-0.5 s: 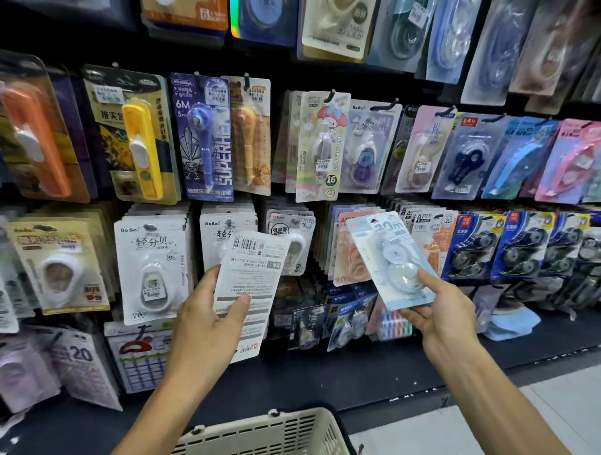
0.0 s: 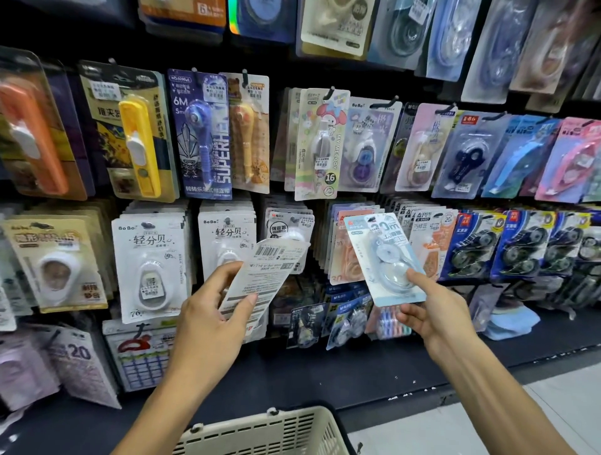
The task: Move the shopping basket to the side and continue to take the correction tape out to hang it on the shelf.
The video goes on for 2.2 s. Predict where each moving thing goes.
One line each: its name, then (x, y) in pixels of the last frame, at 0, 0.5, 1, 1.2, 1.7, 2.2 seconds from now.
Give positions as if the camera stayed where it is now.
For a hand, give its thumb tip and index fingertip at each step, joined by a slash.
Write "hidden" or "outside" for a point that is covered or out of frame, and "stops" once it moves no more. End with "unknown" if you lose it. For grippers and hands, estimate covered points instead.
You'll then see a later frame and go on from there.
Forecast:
blue correction tape pack: (386, 259) (360, 249) hidden hidden hidden hidden
pink correction tape pack: (262, 284) (289, 323) (381, 261) (374, 258) (365, 251) (360, 253)
left hand: (256, 297)/(257, 268) (279, 326)/(290, 299) (222, 297)/(198, 251) (223, 301)/(198, 255) (204, 295)/(188, 260) (147, 286)/(115, 247)
right hand: (398, 275)/(402, 281) (305, 330)/(300, 309) (392, 271)/(400, 256) (385, 264)/(386, 256) (368, 254)/(373, 248) (256, 287)/(247, 257)

